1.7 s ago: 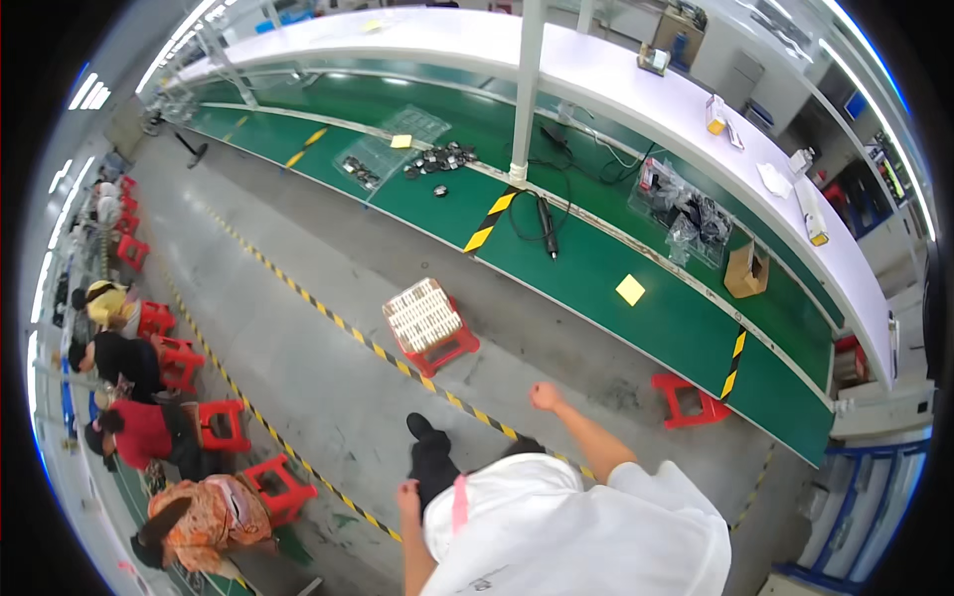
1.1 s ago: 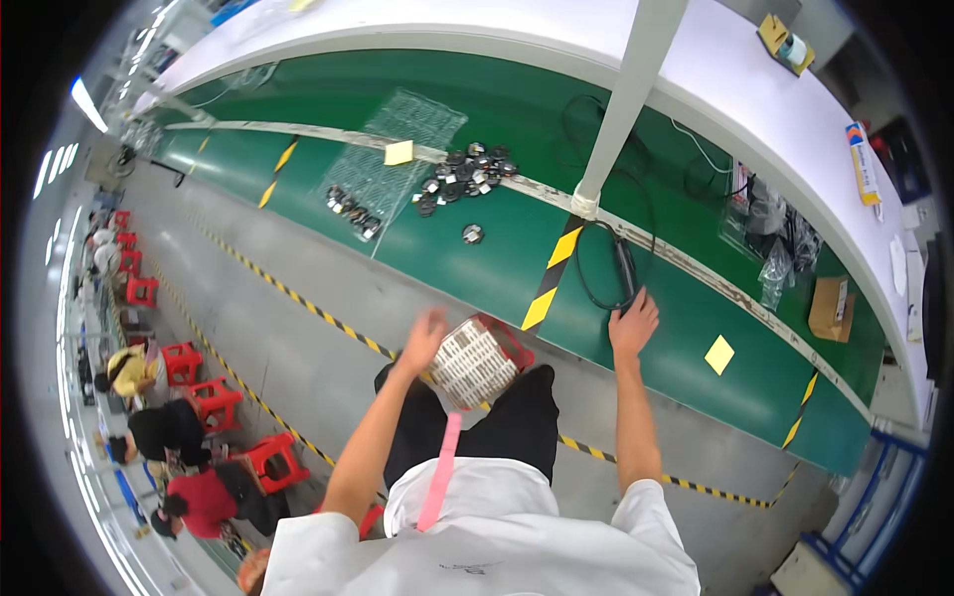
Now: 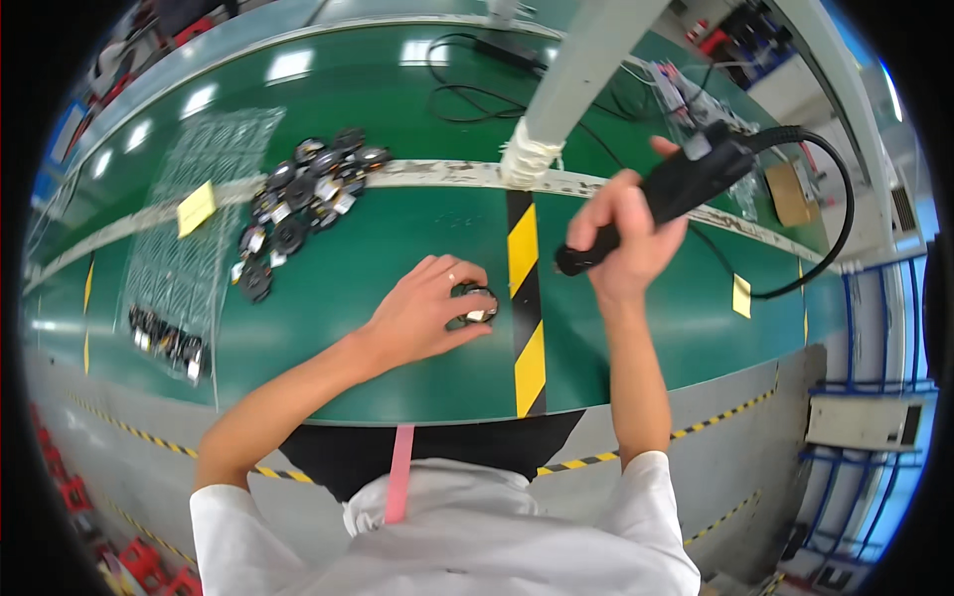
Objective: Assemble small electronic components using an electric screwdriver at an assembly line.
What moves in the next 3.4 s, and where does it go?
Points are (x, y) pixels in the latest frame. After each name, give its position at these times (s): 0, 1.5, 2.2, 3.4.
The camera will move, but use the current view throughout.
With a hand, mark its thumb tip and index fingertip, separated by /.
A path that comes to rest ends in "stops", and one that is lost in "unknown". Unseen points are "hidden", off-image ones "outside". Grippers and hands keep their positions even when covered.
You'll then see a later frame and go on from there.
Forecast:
black corded electric screwdriver: (656, 197) (574, 274) (542, 258) (546, 260)
left hand: (475, 332)/(490, 312) (472, 347)/(478, 311) (468, 344)/(477, 313) (463, 322)/(472, 268)
right hand: (622, 187)/(655, 138) (528, 293)/(617, 214) (509, 282)/(566, 227) (545, 260)/(622, 184)

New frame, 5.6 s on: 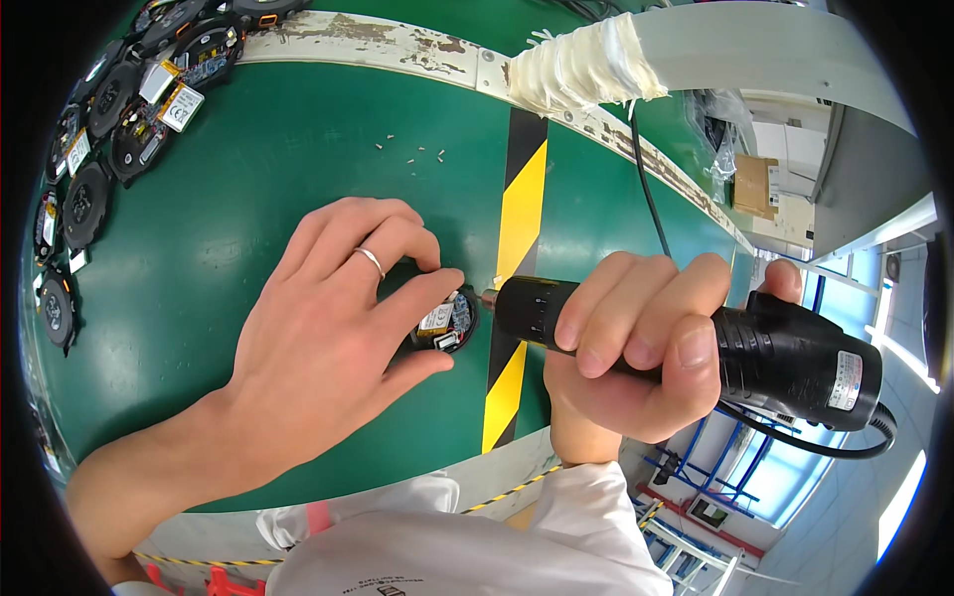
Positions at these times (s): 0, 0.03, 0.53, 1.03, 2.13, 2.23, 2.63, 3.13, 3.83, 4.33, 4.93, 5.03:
black corded electric screwdriver: (678, 343) (679, 342) (693, 347) (696, 355) (709, 361) (707, 358) (706, 357) (707, 346) (697, 367) (682, 386) (691, 383) (697, 373)
round black watch module: (443, 316) (443, 315) (448, 321) (452, 325) (450, 336) (452, 336) (453, 337) (451, 337) (452, 341) (454, 339) (461, 330) (460, 332)
left hand: (420, 368)/(448, 289) (420, 369)/(448, 290) (430, 370)/(445, 311) (421, 370)/(434, 331) (431, 376)/(446, 333) (432, 377)/(444, 331) (433, 380)/(440, 331) (423, 379)/(464, 322) (431, 383)/(460, 309) (437, 381)/(465, 311) (433, 364)/(442, 346) (424, 336)/(430, 325)
right hand: (711, 344)/(795, 235) (714, 344)/(797, 237) (715, 356)/(800, 241) (700, 372)/(792, 267) (698, 377)/(794, 279) (694, 376)/(793, 279) (700, 364)/(791, 272) (722, 350)/(797, 258) (682, 389)/(793, 281) (675, 421)/(786, 345) (766, 410)/(819, 292) (753, 390)/(811, 271)

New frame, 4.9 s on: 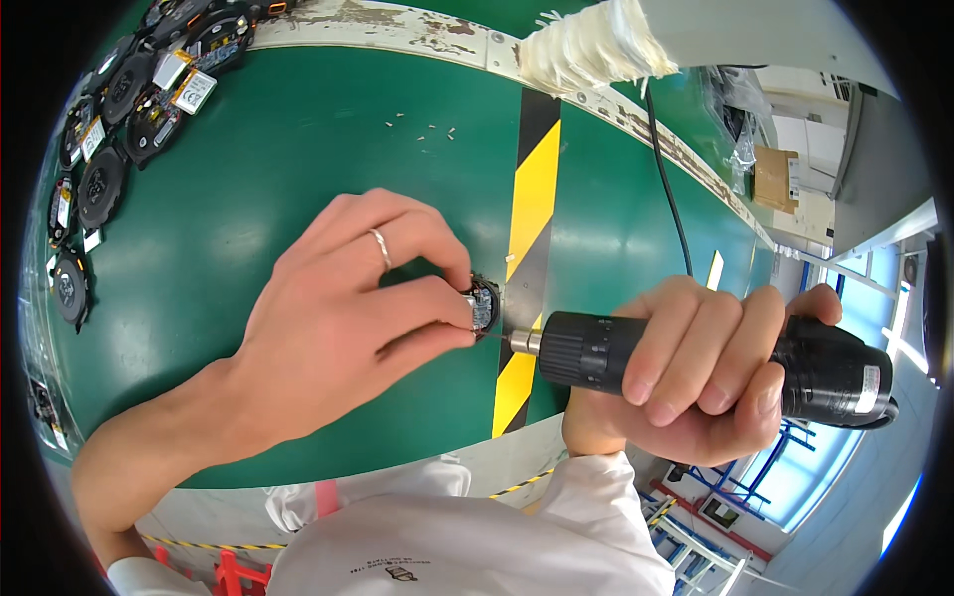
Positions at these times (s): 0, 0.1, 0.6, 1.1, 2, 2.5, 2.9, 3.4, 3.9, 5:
black corded electric screwdriver: (704, 362) (710, 352) (706, 317) (702, 307) (700, 233) (669, 203) (665, 192) (632, 194) (609, 182) (712, 397)
round black watch module: (471, 305) (470, 307) (470, 307) (464, 313) (455, 315) (455, 315) (455, 315) (229, 421) hidden hidden
round black watch module: (72, 288) (72, 288) (72, 288) (72, 288) (72, 288) (72, 288) (72, 288) (72, 288) (72, 288) (433, 348)
left hand: (443, 340)/(451, 320) (434, 311)/(439, 299) (419, 290)/(433, 279) (440, 352)/(464, 331) (375, 205)/(404, 176) (323, 124)/(327, 92) (391, 242)/(435, 180) (233, 399)/(206, 357) unknown
right hand: (781, 393)/(835, 270) (768, 372)/(826, 249) (698, 311)/(763, 181) (733, 301)/(769, 184) (704, 194)/(717, 150) (677, 160)/(680, 137) (671, 147)/(673, 130) (634, 157)/(640, 134) (621, 149)/(627, 124) (700, 410)/(790, 305)

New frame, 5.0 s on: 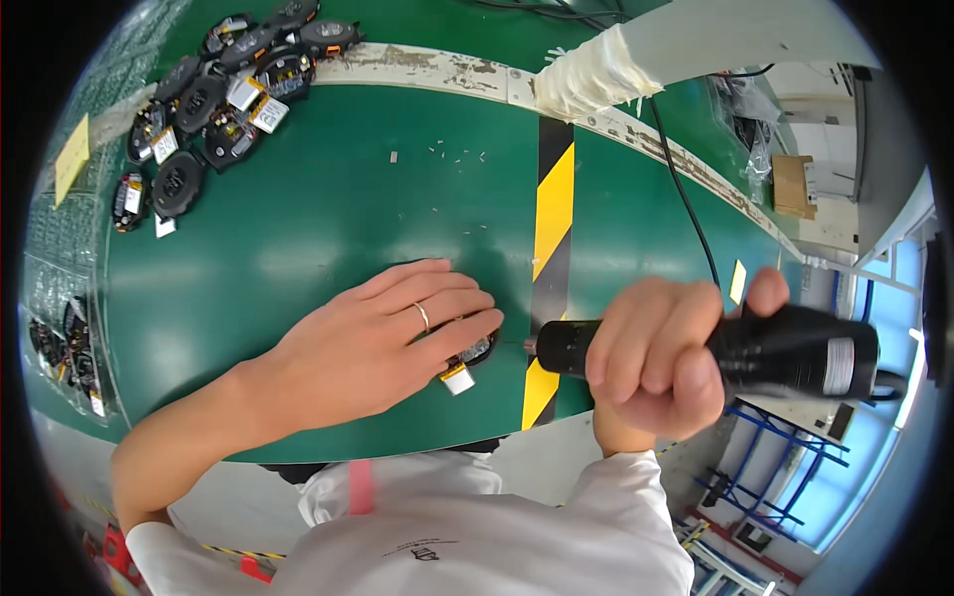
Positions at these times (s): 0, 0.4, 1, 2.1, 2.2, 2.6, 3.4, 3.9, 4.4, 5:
black corded electric screwdriver: (704, 352) (660, 360) (630, 365) (644, 373) (627, 376) (622, 371) (604, 391) (603, 387) (592, 386) (610, 417)
left hand: (434, 363)/(493, 319) (440, 376)/(470, 332) (443, 375)/(466, 329) (437, 315)/(471, 267) (449, 351)/(497, 298) (453, 377)/(486, 320) (449, 376)/(480, 321) stops
right hand: (694, 365)/(764, 263) (642, 400)/(742, 295) (630, 412)/(736, 313) (689, 418)/(767, 299) (651, 431)/(733, 316) (638, 426)/(717, 323) (609, 448)/(693, 363) (612, 445)/(700, 344) (599, 452)/(696, 358) (592, 497)/(705, 437)

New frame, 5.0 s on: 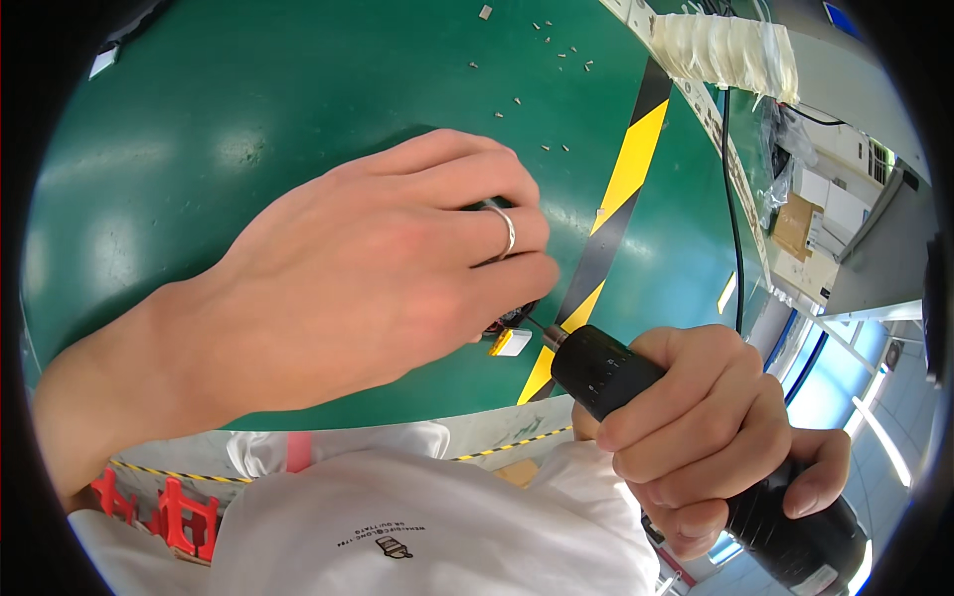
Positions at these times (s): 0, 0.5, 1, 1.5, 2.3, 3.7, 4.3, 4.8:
black corded electric screwdriver: (708, 447) (732, 416) (724, 429) (711, 429) (701, 443) (773, 413) (786, 421) (793, 425)
round black watch module: (504, 302) (516, 287) (510, 295) (512, 295) (509, 300) hidden hidden hidden
round black watch module: hidden hidden hidden hidden hidden hidden (475, 285) (500, 280)
left hand: (453, 328)/(520, 277) (474, 333)/(514, 299) (457, 300)/(544, 268) (451, 304)/(534, 266) (463, 300)/(530, 270) unknown
right hand: (682, 540)/(799, 485) (804, 504)/(860, 435) (729, 508)/(849, 430) (734, 509)/(838, 437) (717, 524)/(823, 461) (737, 406)/(814, 340) (749, 409)/(834, 349) (770, 456)/(872, 403)

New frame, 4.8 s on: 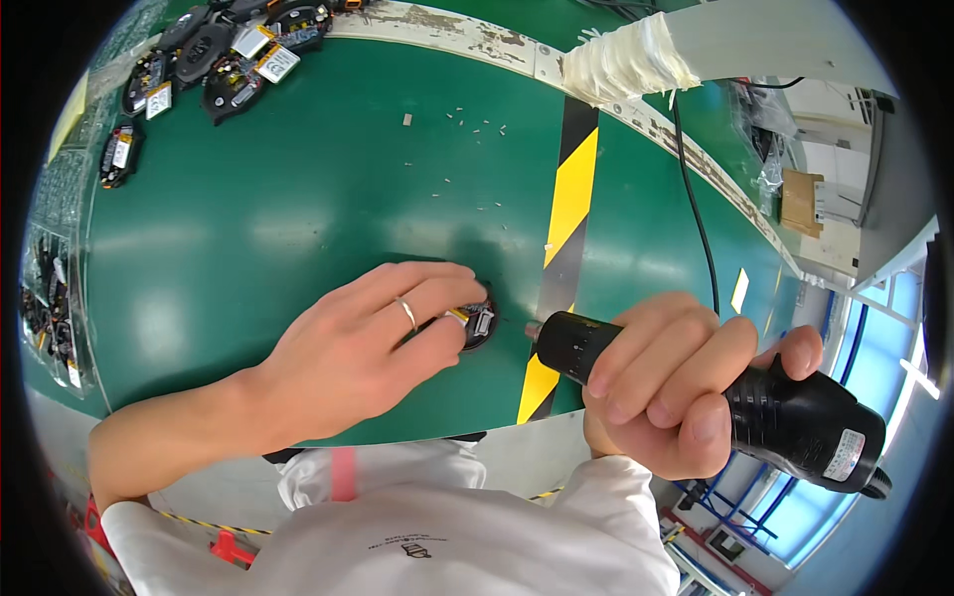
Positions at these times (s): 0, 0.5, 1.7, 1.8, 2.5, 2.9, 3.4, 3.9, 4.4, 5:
black corded electric screwdriver: (708, 392) (664, 363) (655, 375) (654, 369) (633, 356) (636, 372) (655, 391) (594, 378) (562, 382) (644, 394)
left hand: (442, 362)/(456, 328) (442, 362)/(450, 327) (454, 330)/(448, 309) (455, 324)/(448, 304) (443, 367)/(466, 301) (440, 371)/(470, 305) (444, 369)/(476, 295) (441, 366)/(467, 308) (442, 363)/(463, 309) (454, 362)/(465, 315)
right hand: (697, 427)/(811, 350) (661, 421)/(786, 317) (726, 452)/(806, 336) (730, 444)/(804, 323) (686, 406)/(772, 273) (683, 416)/(771, 308) (733, 459)/(818, 354) (632, 449)/(728, 305) (592, 453)/(673, 354) (724, 479)/(818, 379)

